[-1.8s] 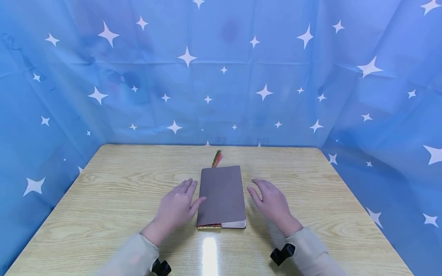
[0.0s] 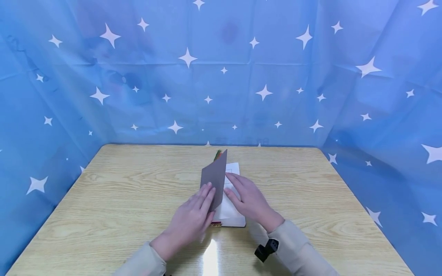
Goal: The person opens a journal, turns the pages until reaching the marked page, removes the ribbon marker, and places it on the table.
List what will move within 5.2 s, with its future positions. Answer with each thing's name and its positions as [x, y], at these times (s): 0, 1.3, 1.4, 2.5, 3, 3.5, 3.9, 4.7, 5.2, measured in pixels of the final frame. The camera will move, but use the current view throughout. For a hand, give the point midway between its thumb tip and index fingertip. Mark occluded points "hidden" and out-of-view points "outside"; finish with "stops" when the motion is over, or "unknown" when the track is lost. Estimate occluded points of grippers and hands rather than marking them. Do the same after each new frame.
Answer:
brown journal with white pages: [220, 194] [202, 193] stops
left hand: [219, 200] [183, 197] [182, 200] [186, 211] [189, 212] [189, 213] unknown
right hand: [231, 182] [218, 211] [219, 212] [231, 210] [240, 209] [239, 210] [238, 209] [230, 199] [220, 195]

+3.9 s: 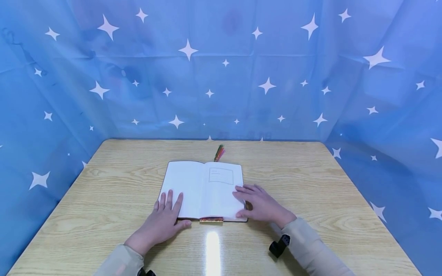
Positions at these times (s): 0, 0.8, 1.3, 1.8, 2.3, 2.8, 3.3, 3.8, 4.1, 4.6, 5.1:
right hand: [240, 204] [232, 195] [222, 191] [217, 188] [225, 192] [235, 205] [238, 207] [236, 205] stops

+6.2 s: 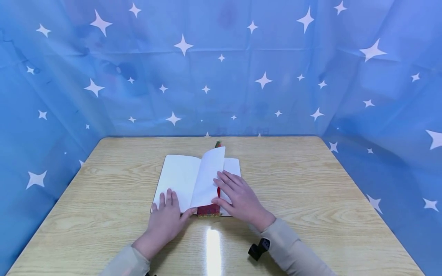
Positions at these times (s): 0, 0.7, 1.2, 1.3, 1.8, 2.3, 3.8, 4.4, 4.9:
red bookmark with pink tassel: [209, 208] [209, 208] [209, 208] [209, 208] [209, 208] [209, 208] [215, 185] [227, 181] [241, 181]
left hand: [189, 200] [184, 189] [184, 194] [185, 196] [182, 205] [181, 208] [180, 209] unknown
right hand: [219, 191] [217, 191] [227, 196] [228, 197] [229, 197] [233, 183] [226, 183] [239, 179] [254, 179]

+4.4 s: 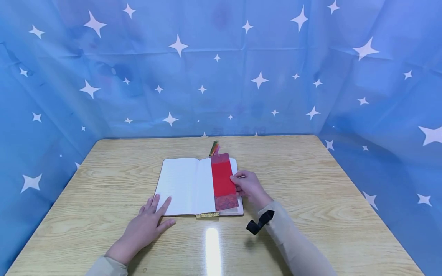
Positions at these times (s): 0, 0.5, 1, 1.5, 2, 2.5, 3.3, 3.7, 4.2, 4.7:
red bookmark with pink tassel: [224, 181] [238, 180] [252, 180] [261, 186] stops
right hand: [237, 179] [251, 178] [266, 180] [275, 184] [275, 189] [267, 184] [241, 196] [236, 200] [235, 199] [229, 193]

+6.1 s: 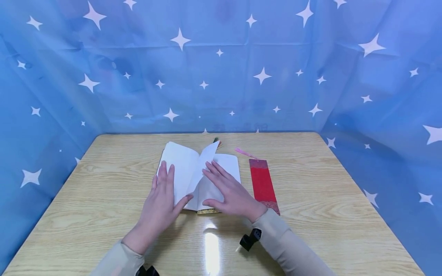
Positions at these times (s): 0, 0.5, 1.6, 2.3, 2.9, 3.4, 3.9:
left hand: [188, 181] [182, 184] [182, 201] unknown

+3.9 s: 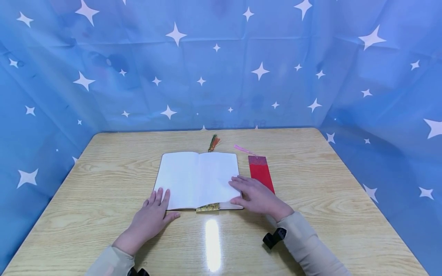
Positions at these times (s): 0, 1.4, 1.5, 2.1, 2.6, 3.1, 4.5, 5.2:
yellow bookmark with patterned ends: [209, 207] [209, 207] [209, 207] [209, 207] [209, 207] [209, 207] [211, 184] [210, 183]
right hand: [235, 193] [220, 185] [219, 186] unknown

